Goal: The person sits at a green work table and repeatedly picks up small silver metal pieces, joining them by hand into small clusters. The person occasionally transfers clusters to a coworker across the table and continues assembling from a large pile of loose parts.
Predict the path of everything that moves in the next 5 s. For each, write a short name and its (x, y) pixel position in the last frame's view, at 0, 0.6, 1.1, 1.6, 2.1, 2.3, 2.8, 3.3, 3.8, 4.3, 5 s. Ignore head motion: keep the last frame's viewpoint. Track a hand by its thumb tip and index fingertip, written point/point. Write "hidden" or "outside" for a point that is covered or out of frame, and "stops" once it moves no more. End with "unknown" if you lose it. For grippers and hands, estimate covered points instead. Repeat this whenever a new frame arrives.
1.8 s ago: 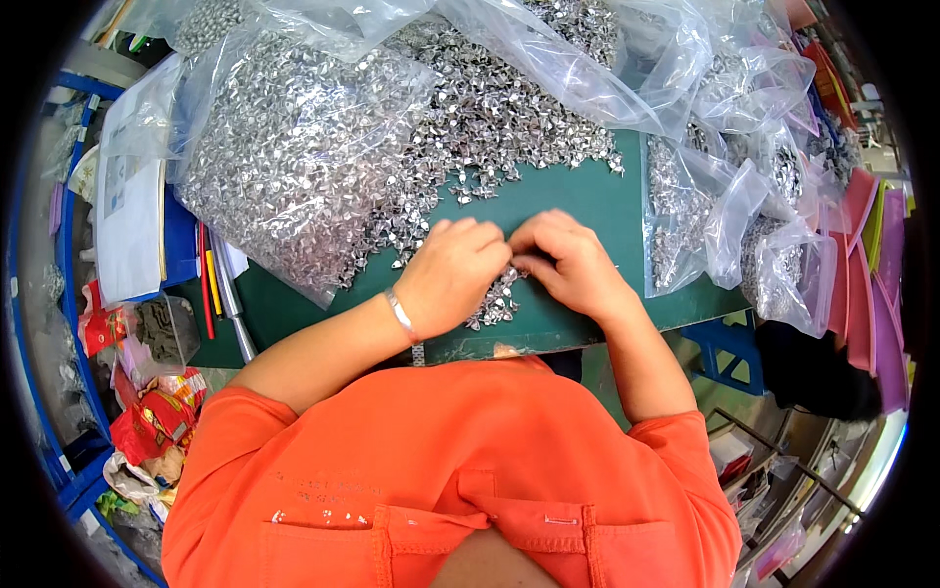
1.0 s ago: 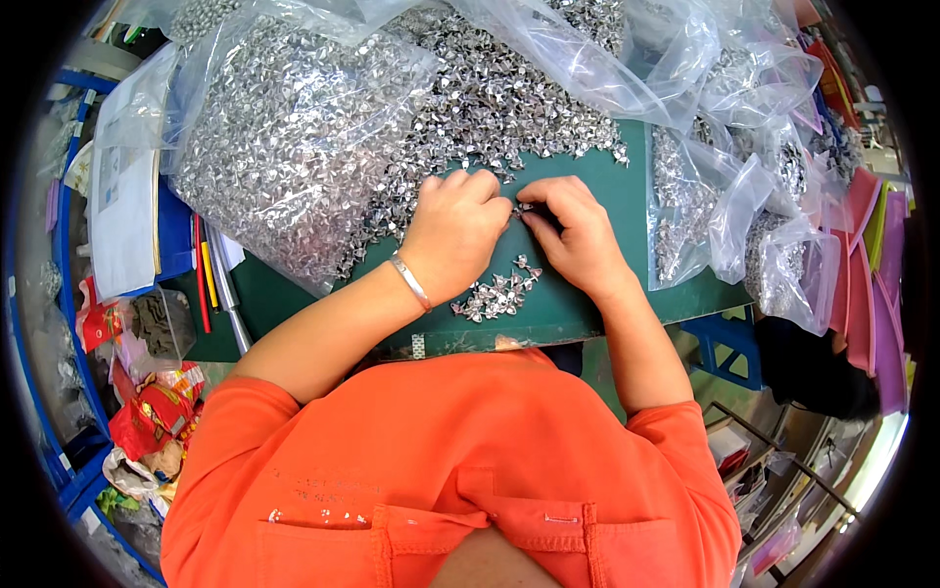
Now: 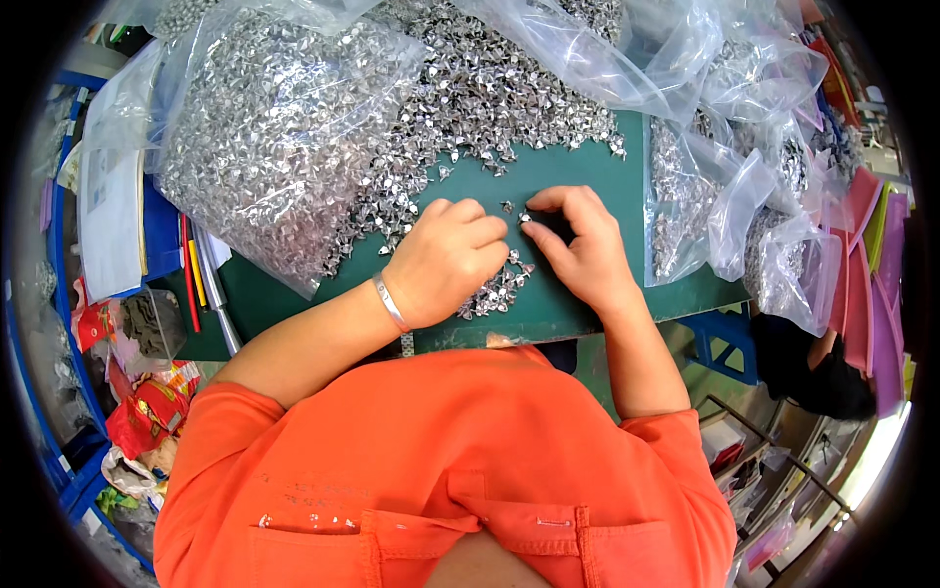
left hand: (485, 258)/(496, 253) (499, 212)/(510, 206) (484, 222)/(492, 213) (495, 244)/(499, 240) (424, 196)/(434, 187) (439, 208)/(447, 191) (469, 245)/(468, 232) (420, 284)/(414, 262) (425, 213)/(431, 198) (441, 212)/(454, 185) (450, 219)/(461, 209)
right hand: (539, 218)/(544, 209) (533, 226)/(532, 222) (581, 221)/(577, 213) (548, 232)/(552, 226) (535, 249)/(530, 244) (510, 230)/(506, 221) (525, 230)/(513, 223) (509, 252)/(482, 240) (490, 188)/(480, 178) (501, 199)/(485, 181) (512, 213)/(510, 203)

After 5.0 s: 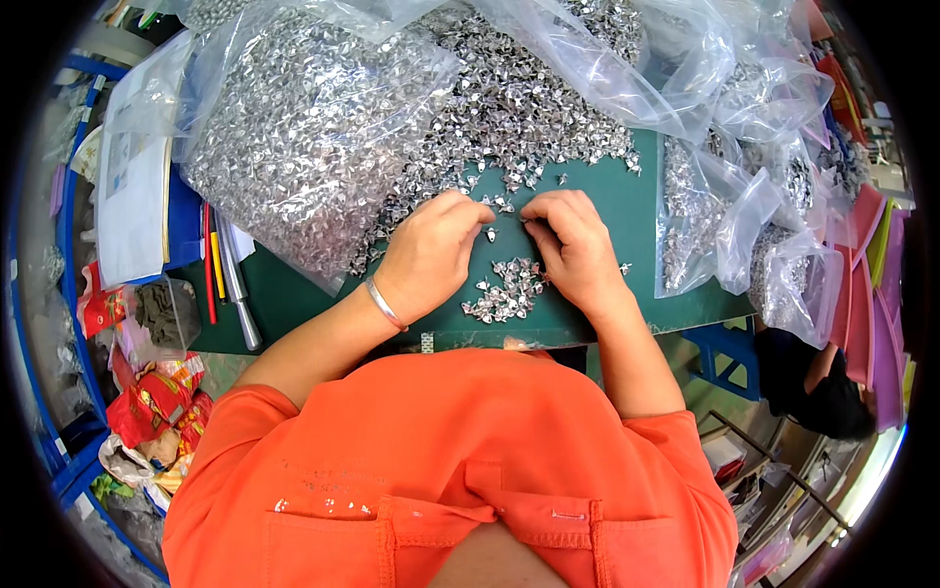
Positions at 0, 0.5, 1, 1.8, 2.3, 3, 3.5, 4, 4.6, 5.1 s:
left hand: (473, 225)/(484, 216) (488, 244)/(487, 231) (461, 223)/(472, 215) (459, 226)/(473, 212) (475, 226)/(490, 206) (491, 213)/(501, 206) (511, 234)/(524, 216) (502, 233)/(515, 227) (510, 236)/(516, 231) (483, 243)/(493, 228)
right hand: (532, 222)/(530, 212) (569, 225)/(568, 219) (543, 237)/(545, 231) (578, 229)/(580, 223) (523, 226)/(512, 214) (537, 213)/(528, 203) (544, 221)/(545, 207) (547, 225)/(549, 217) (542, 250)/(545, 241) (552, 252)/(544, 243)

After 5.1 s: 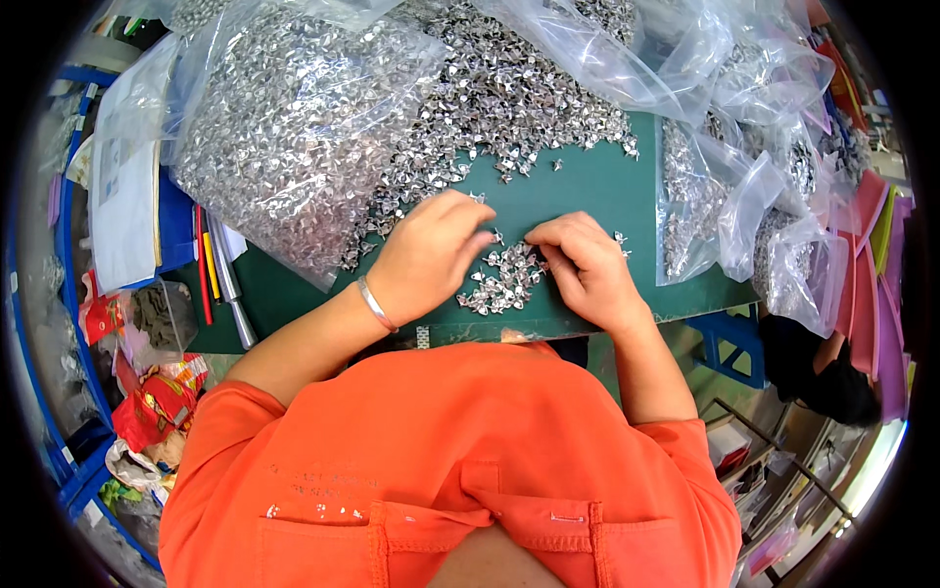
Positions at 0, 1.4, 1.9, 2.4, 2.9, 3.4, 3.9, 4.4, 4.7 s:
left hand: (477, 233)/(487, 217) (474, 216)/(483, 200) (482, 217)/(481, 207) (463, 224)/(476, 206) (479, 212)/(497, 185) (491, 191)/(512, 159) (495, 196)/(504, 180) (494, 199)/(503, 185) (489, 204)/(495, 195)
right hand: (549, 241)/(541, 232) (512, 215)/(507, 202) (524, 226)/(523, 214) (543, 203)/(530, 188) (531, 212)/(529, 198) (539, 225)/(538, 214) (561, 202)/(561, 191) (535, 216)/(533, 205) (510, 240)/(508, 228)

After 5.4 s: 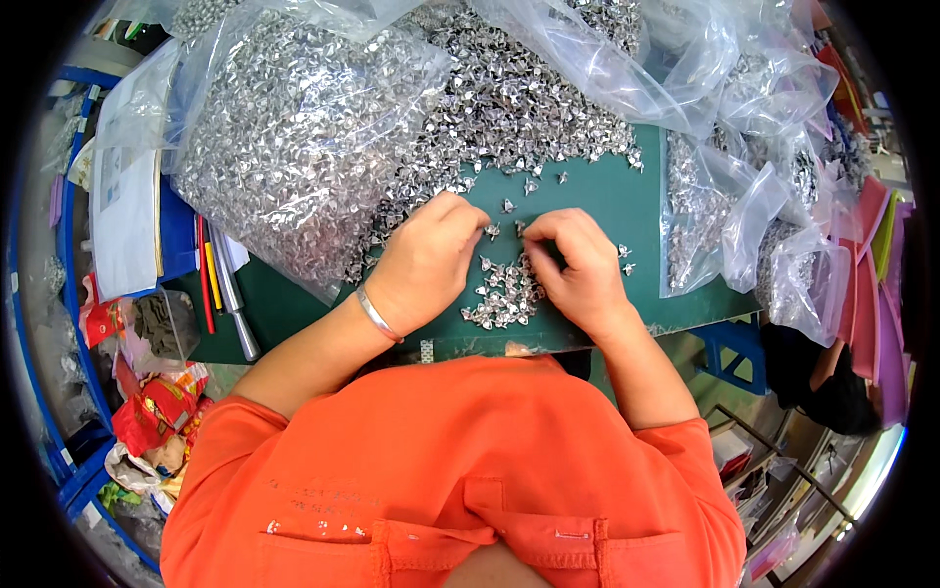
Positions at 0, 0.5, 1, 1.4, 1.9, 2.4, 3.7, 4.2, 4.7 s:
left hand: (475, 235)/(482, 222) (482, 258)/(487, 251) (479, 262)/(487, 241) (506, 248)/(512, 235) (490, 261)/(492, 250) (490, 265)/(493, 240) (490, 270)/(493, 242) (490, 269)/(492, 242) (478, 266)/(483, 241)
right hand: (525, 249)/(526, 240) (527, 240)/(524, 233) (536, 228)/(535, 222) (533, 254)/(534, 248) (543, 227)/(539, 218) (523, 259)/(520, 249) (557, 197)/(536, 184) (551, 220)/(550, 210) (548, 187)/(548, 176)

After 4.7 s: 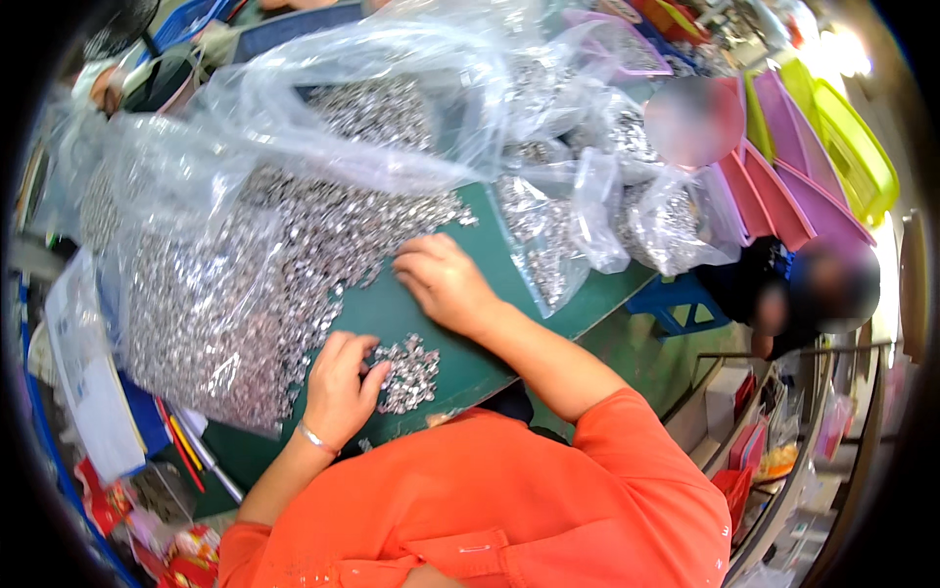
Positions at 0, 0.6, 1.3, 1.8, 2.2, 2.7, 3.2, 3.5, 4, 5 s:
silver metal link band: hidden hidden hidden (715, 300) (716, 281) (481, 325) (456, 340) (456, 342) (459, 340) (462, 337)
left hand: (380, 366)/(373, 345) (361, 362)/(358, 336) (350, 354)/(347, 334) (359, 355)/(359, 336) (373, 358)/(373, 338) (436, 323)/(436, 278) (437, 312)/(453, 301) (437, 311)/(453, 303) (441, 317)/(456, 303) (446, 336)/(458, 306)
right hand: (404, 278)/(399, 270) (696, 294)/(706, 288) (701, 311)/(700, 315) (697, 298)/(700, 297) (685, 294)/(695, 290) (484, 369)/(486, 360) (466, 382)/(462, 369) unknown

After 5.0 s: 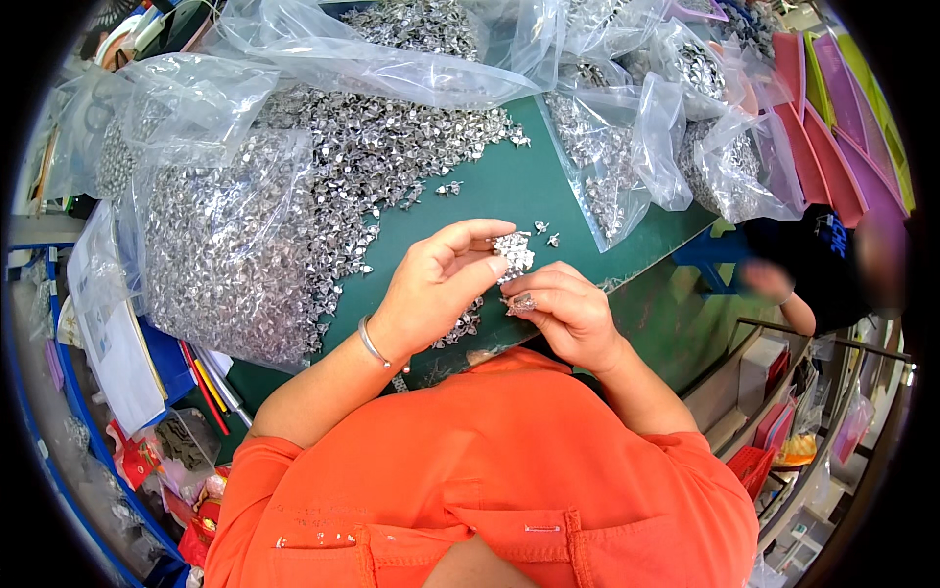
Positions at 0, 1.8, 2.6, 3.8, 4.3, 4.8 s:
silver metal link band: (513, 266) (775, 262) hidden hidden hidden hidden
small silver metal piece: (455, 187) (455, 187) (455, 187) (472, 212) (475, 236) (483, 251)
left hand: (496, 264)/(510, 232) (483, 266)/(488, 246) (403, 262)/(396, 227) (417, 293)/(414, 276) unknown
right hand: (516, 313)/(513, 302) (765, 261)/(767, 258) (674, 243)/(681, 225) (481, 223)/(477, 207) (492, 236)/(488, 230) (507, 240)/(506, 237)

